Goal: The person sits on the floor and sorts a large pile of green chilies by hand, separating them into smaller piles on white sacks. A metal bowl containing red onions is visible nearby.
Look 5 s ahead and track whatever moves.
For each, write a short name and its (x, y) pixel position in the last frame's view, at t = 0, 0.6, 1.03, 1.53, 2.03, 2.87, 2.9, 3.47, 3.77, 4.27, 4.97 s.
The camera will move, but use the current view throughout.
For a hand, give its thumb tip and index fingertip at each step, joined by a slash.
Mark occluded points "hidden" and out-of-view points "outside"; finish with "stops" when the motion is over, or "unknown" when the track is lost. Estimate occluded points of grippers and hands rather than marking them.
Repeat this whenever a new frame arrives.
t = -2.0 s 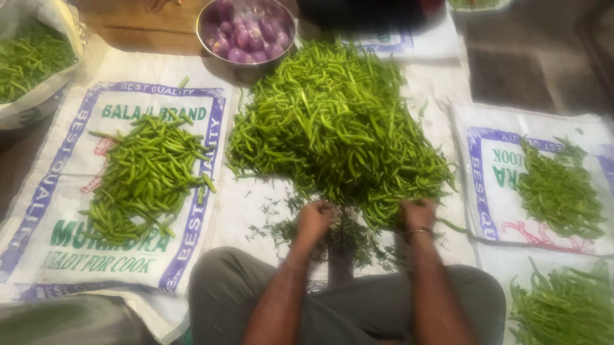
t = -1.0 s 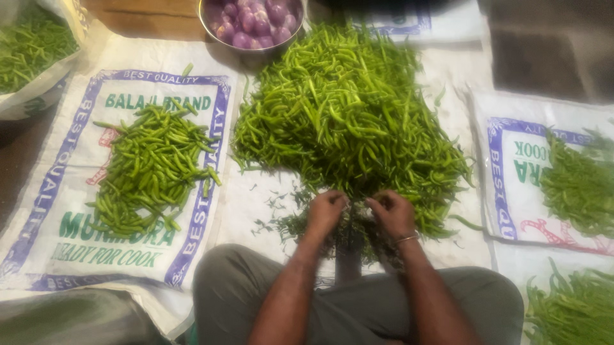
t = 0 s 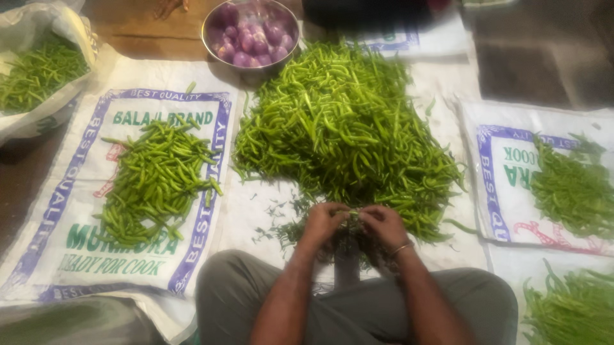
green chili: hidden hidden hidden (357, 211) (359, 221) (246, 175) (231, 170) hidden hidden hidden hidden
green chili: hidden hidden hidden hidden hidden hidden hidden hidden (365, 212) (359, 213) (347, 215)
left hand: (347, 216)/(347, 209) (291, 188)/(283, 186) (318, 190)/(316, 187) (344, 206)/(343, 204) (346, 227)/(346, 221) (266, 176)/(256, 182) (249, 176)/(233, 179) (312, 190)/(313, 189) (337, 204)/(338, 203) (345, 210)/(345, 208) (345, 220)/(345, 213)
right hand: (365, 215)/(363, 212) (407, 201)/(418, 209) (417, 196)/(422, 196) (365, 216)/(360, 207) (367, 223)/(366, 209) (438, 188)/(437, 187) (443, 187)/(448, 181) (402, 201)/(406, 194) (371, 217)/(370, 214) (366, 216)/(366, 215) (361, 220)/(360, 214)

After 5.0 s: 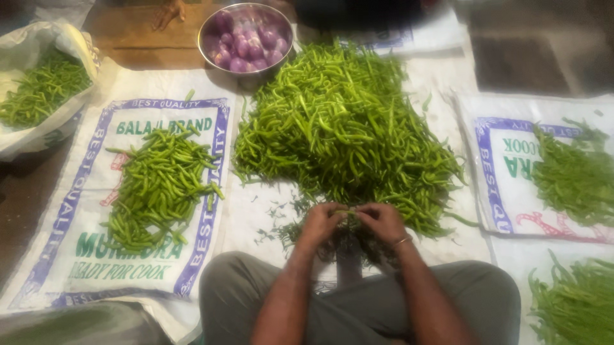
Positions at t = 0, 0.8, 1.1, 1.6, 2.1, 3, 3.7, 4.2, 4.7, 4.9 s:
green chili: hidden hidden hidden hidden hidden hidden (362, 209) (361, 214) (351, 214) (304, 190)
left hand: (344, 217)/(343, 210) (304, 186)/(308, 186) (326, 197)/(328, 198) (344, 210)/(343, 207) (347, 218)/(347, 208) (264, 184)/(269, 184) (342, 205)/(341, 201) (345, 227)/(344, 219) (344, 218)/(342, 218) (302, 189)/(300, 192)
right hand: (360, 216)/(359, 211) (400, 192)/(403, 187) (391, 201)/(395, 198) (369, 203)/(371, 209) (366, 205)/(365, 210) (420, 193)/(426, 193) (370, 213)/(374, 207) (371, 220)/(370, 214) (361, 214)/(362, 212) (371, 216)/(371, 214)

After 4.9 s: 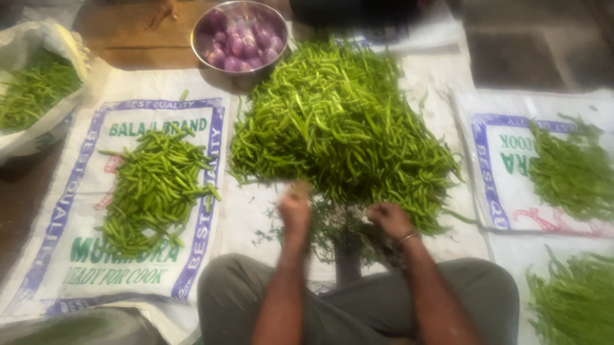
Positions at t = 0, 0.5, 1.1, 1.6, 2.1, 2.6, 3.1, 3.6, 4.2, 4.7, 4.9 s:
green chili: hidden hidden hidden (361, 209) (358, 217) (343, 213) hidden hidden hidden hidden hidden
green chili: hidden hidden hidden hidden hidden hidden hidden (420, 176) (357, 211) (353, 219) (350, 220)
left hand: (298, 189)/(296, 192) (273, 182)/(273, 180) (296, 192)/(294, 188) (329, 203)/(330, 201) (339, 215)/(337, 211) (343, 217)/(344, 211) (250, 180)/(245, 181) (296, 189)/(298, 188) (333, 210)/(333, 208) (337, 230)/(335, 221) (346, 223)/(345, 213)
right hand: (367, 215)/(367, 213) (423, 186)/(422, 192) (409, 191)/(415, 188) (367, 208)/(371, 209) (368, 212)/(370, 214) (360, 212)/(357, 210) (450, 177)/(442, 174) (429, 184)/(432, 181) (367, 214)/(367, 207) (366, 223)/(366, 217) (356, 223)/(357, 214)

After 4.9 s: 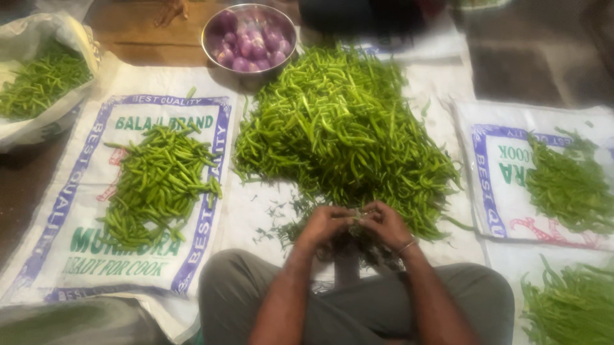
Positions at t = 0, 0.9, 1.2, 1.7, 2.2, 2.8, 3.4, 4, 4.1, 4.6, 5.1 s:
green chili: hidden hidden hidden (357, 213) (353, 219) (341, 212) hidden hidden hidden hidden hidden
green chili: hidden hidden hidden hidden hidden hidden hidden (359, 213) (355, 217) (363, 219) (342, 213)
left hand: (352, 221)/(351, 211) (296, 184)/(303, 188) (296, 188)/(304, 194) (336, 208)/(336, 206) (338, 224)/(339, 224) (346, 214)/(343, 207) (264, 180)/(267, 182) (325, 198)/(326, 198) (334, 204)/(333, 202) (338, 223)/(335, 223) (345, 217)/(346, 210)
right hand: (361, 221)/(362, 212) (428, 180)/(426, 171) (427, 175)/(430, 173) (365, 217)/(359, 211) (361, 218)/(359, 212) (359, 221)/(358, 207) (445, 190)/(448, 185) (365, 218)/(369, 211) (360, 220)/(364, 214) (365, 223)/(368, 216) (359, 216)/(356, 211)

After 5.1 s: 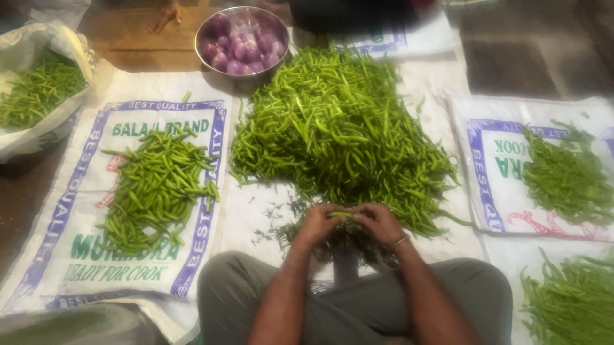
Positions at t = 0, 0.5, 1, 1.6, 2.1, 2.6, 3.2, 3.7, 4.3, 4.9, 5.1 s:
green chili: (341, 214) (243, 178) hidden hidden hidden hidden hidden hidden hidden hidden hidden
green chili: hidden hidden hidden hidden hidden (366, 217) (352, 214) hidden hidden hidden hidden
left hand: (343, 218)/(344, 210) (265, 185)/(266, 187) (300, 190)/(302, 188) (312, 195)/(314, 194) (314, 195)/(316, 194) (337, 202)/(336, 199) (346, 212)/(345, 211) (344, 208)/(347, 209) (329, 209)/(327, 207) (351, 210)/(353, 210) (353, 216)/(356, 217)
right hand: (357, 217)/(355, 211) (438, 190)/(437, 187) (415, 197)/(414, 196) (458, 192)/(452, 188) (420, 186)/(419, 179) (376, 223)/(371, 215) (359, 220)/(355, 212) (395, 209)/(388, 210) (434, 211)/(442, 209) (367, 224)/(362, 220) (368, 226)/(363, 221)

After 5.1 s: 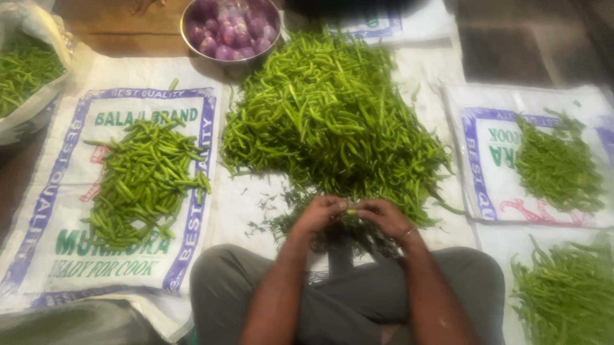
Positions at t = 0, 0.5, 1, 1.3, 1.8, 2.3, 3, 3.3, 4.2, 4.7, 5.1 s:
green chili: (351, 211) (386, 186) hidden hidden hidden hidden hidden hidden hidden hidden hidden
green chili: hidden hidden hidden hidden (411, 181) (348, 200) (354, 203) (340, 202) (332, 201) hidden hidden
left hand: (343, 204)/(346, 206) (318, 200)/(313, 195) (329, 202)/(327, 198) (332, 200)/(330, 196) (329, 199)/(327, 195) (327, 196)/(327, 194) (331, 211)/(328, 209) (341, 207)/(343, 197) (329, 203)/(332, 197) (279, 183)/(284, 182) (347, 201)/(345, 197)
right hand: (358, 213)/(353, 209) (396, 190)/(391, 183) (456, 182)/(449, 177) (445, 182)/(450, 189) (417, 186)/(414, 182) (353, 202)/(353, 196) (356, 207)/(355, 198) (352, 205)/(349, 195) (345, 204)/(346, 202) (401, 193)/(404, 189) (357, 206)/(363, 201)

